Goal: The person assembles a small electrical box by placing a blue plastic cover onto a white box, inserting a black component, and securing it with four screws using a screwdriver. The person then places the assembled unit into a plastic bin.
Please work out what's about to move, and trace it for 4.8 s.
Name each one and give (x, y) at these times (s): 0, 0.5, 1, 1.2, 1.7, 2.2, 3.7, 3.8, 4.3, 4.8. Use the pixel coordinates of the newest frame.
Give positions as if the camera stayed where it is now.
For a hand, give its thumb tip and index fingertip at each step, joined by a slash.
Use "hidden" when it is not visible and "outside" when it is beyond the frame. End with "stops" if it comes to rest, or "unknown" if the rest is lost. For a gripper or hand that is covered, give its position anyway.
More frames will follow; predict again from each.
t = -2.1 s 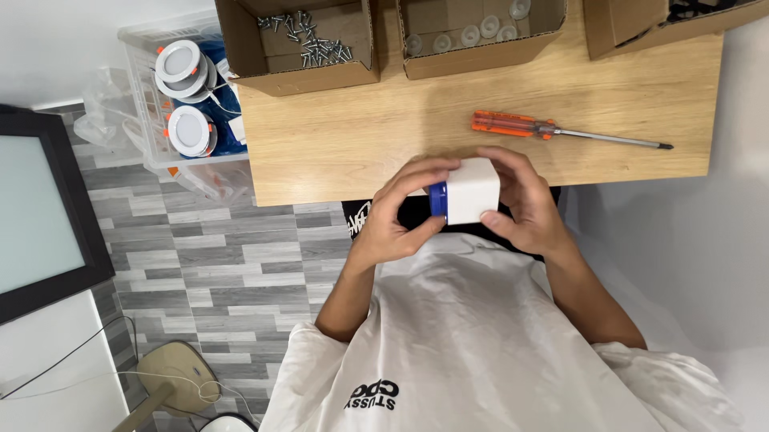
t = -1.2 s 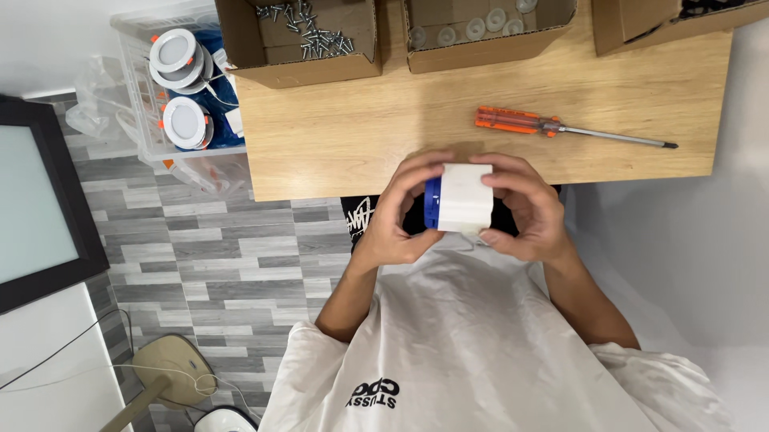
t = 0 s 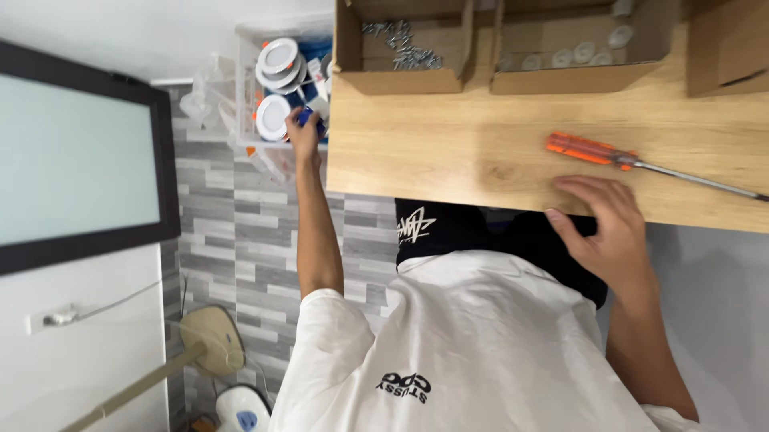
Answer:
left hand: (320, 106)/(301, 101) (292, 20)/(274, 6) outside outside outside outside (516, 183)/(515, 189) (515, 183)/(513, 188) (520, 190)/(510, 193) (502, 188)/(493, 177)
right hand: (553, 213)/(560, 193) (550, 211)/(557, 200) (557, 205)/(559, 205) (556, 206)/(557, 208) (556, 207)/(557, 212) (554, 209)/(556, 211) outside outside outside (662, 189)/(676, 175)

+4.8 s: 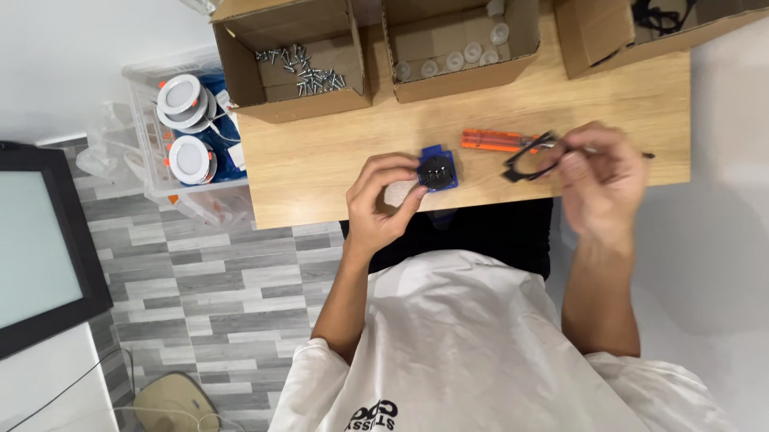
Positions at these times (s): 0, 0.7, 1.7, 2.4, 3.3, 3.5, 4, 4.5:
blue socket cover with black core: (437, 169) (434, 161) (437, 163) (437, 160) (440, 164) (440, 164) (452, 174) (460, 177)
black gasket frame: (535, 157) (444, 202) (437, 157) (438, 156) (441, 161) (440, 161) (452, 170) (459, 178)
left hand: (426, 192)/(416, 183) (431, 210)/(433, 207) (427, 181)/(429, 176) (429, 180)/(429, 172) (423, 190)/(433, 195) (428, 190)/(431, 193) (452, 199)/(440, 183) (454, 198)/(456, 179)
right hand: (568, 163)/(576, 148) (461, 207)/(460, 202) (459, 174)/(454, 172) (456, 176)/(451, 172) (471, 180)/(454, 186) (468, 183)/(455, 186) (471, 172)/(467, 163) (475, 174)/(476, 171)

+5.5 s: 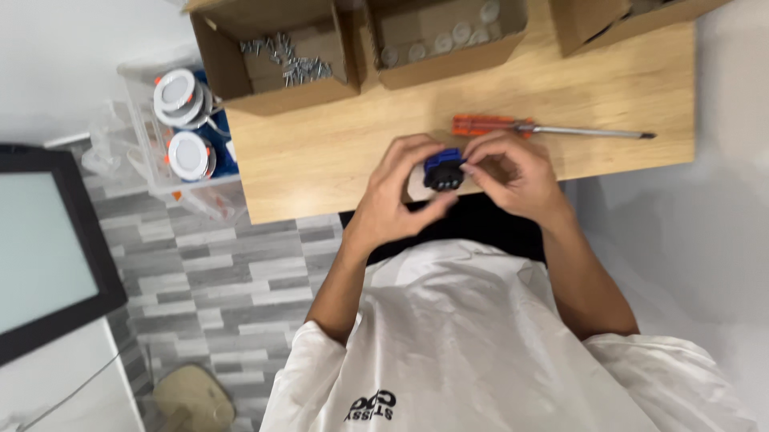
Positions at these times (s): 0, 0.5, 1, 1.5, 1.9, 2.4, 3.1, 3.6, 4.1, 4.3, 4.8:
blue socket cover with black core: (443, 170) (438, 177) (429, 166) (410, 158) (373, 161) (374, 184) (424, 183) (429, 178) stops
black gasket frame: (443, 173) (438, 178) (429, 167) (410, 159) (373, 161) (374, 184) (425, 191) hidden hidden hidden hidden
white plastic box housing: hidden hidden hidden hidden (462, 156) (433, 179) (430, 187) stops
left hand: (452, 195)/(446, 150) (455, 207)/(447, 152) (449, 205)/(430, 139) (436, 190)/(406, 128) (376, 194)/(361, 140) (387, 217)/(352, 162) (427, 207)/(407, 177) (430, 211)/(412, 175) stops
right hand: (467, 170)/(470, 165) (533, 24)/(542, 18) unknown

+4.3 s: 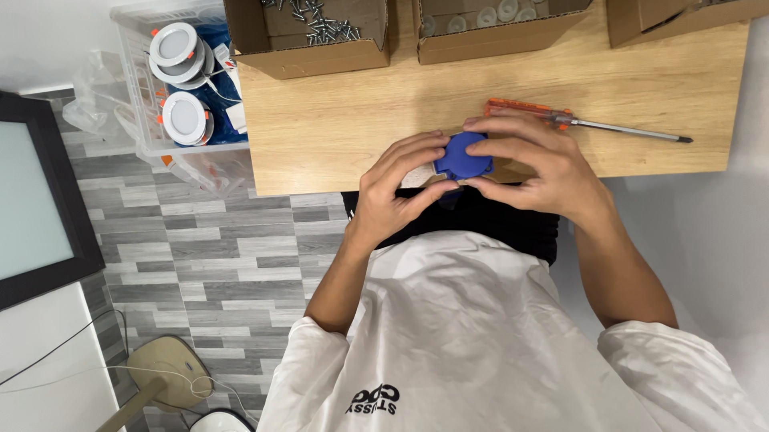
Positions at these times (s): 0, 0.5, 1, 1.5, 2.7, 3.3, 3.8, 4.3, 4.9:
blue socket cover with black core: (464, 156) (463, 156) (463, 155) (465, 154) (428, 145) (428, 136) (433, 131) (439, 134) (444, 140)
white plastic box housing: (463, 172) (462, 169) (462, 164) (465, 156) (430, 152) (428, 144) (432, 136) (438, 137) (443, 140)
left hand: (460, 187)/(448, 155) (461, 187)/(451, 155) (459, 184)/(456, 154) (468, 184)/(457, 153) (443, 175)/(434, 146) (439, 186)/(416, 135) (442, 171)/(442, 125) (458, 169)/(442, 126) (460, 169)/(445, 122)
right hand: (469, 182)/(470, 157) (469, 185)/(468, 158) (468, 183)/(468, 156) (469, 182)/(471, 157) (520, 164)/(523, 140) (507, 79)/(509, 59) (471, 20)/(517, 12) (521, 16)/(522, 24) (506, 93)/(509, 71)

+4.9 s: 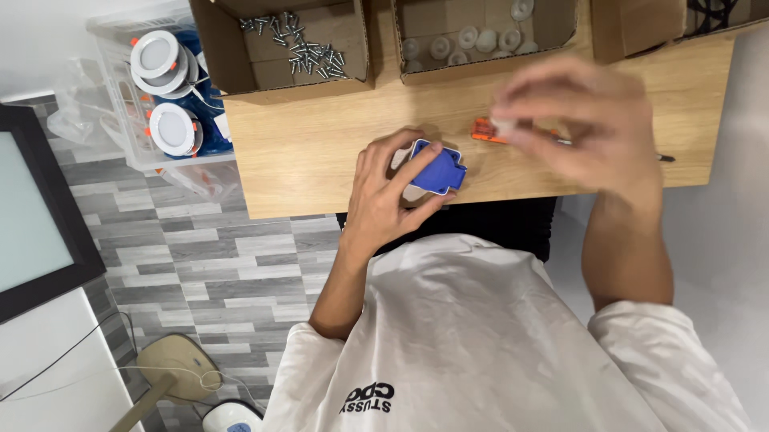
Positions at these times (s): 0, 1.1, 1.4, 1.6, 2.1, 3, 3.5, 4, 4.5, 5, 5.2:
blue socket cover with black core: (437, 169) (434, 172) (432, 176) (429, 182) (433, 198) (425, 183) (440, 185) (443, 177) (437, 163) stops
translucent white cable plug: (503, 125) (473, 171) (470, 174) (468, 175) (467, 178) (462, 163) hidden hidden hidden hidden hidden
orange-handled screwdriver: (554, 140) (554, 140) (554, 140) (554, 140) (554, 140) (554, 140) (626, 128) (525, 80) (360, 3) (364, 15) (389, 13)
left hand: (454, 195)/(438, 153) (461, 201)/(435, 151) (460, 204)/(434, 156) (458, 206)/(430, 163) (451, 206)/(433, 190) (452, 204)/(417, 172) (465, 214)/(436, 175) (468, 207)/(441, 162) (457, 190)/(436, 146) (460, 191)/(438, 147) (462, 197)/(439, 147)
right hand: (497, 132)/(500, 113) (478, 182)/(477, 173) (478, 176)/(474, 180) (467, 184)/(471, 177) (477, 165)/(476, 183) (479, 169)/(487, 141) (583, 152)/(584, 116) unknown

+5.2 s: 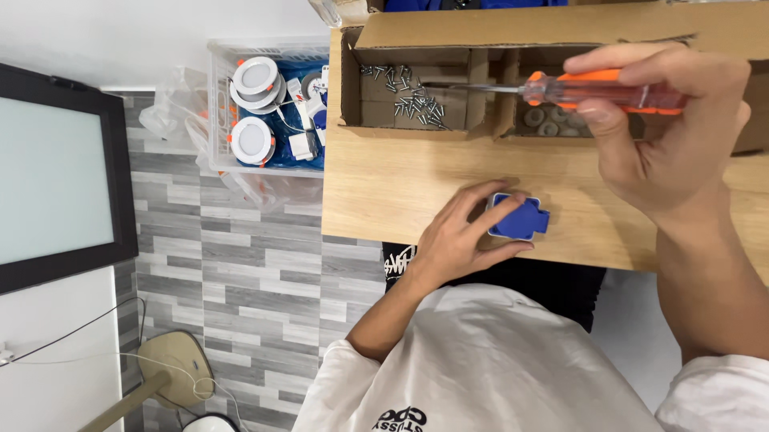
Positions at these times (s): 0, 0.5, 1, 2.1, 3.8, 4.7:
orange-handled screwdriver: (529, 89) (689, 142) (702, 211) (679, 249) (605, 215) (610, 227)
small silver screw: (419, 84) (480, 118) (494, 187) (538, 227) (567, 249) (569, 250)
left hand: (533, 251)/(524, 202) (469, 179)/(454, 158) (503, 194)/(507, 177) (534, 222)/(542, 212) (549, 263)/(535, 219) (551, 265)/(539, 221)
right hand: (585, 106)/(626, 86) outside outside outside/(737, 223) (596, 238)/(621, 161) (649, 246)/(617, 208)

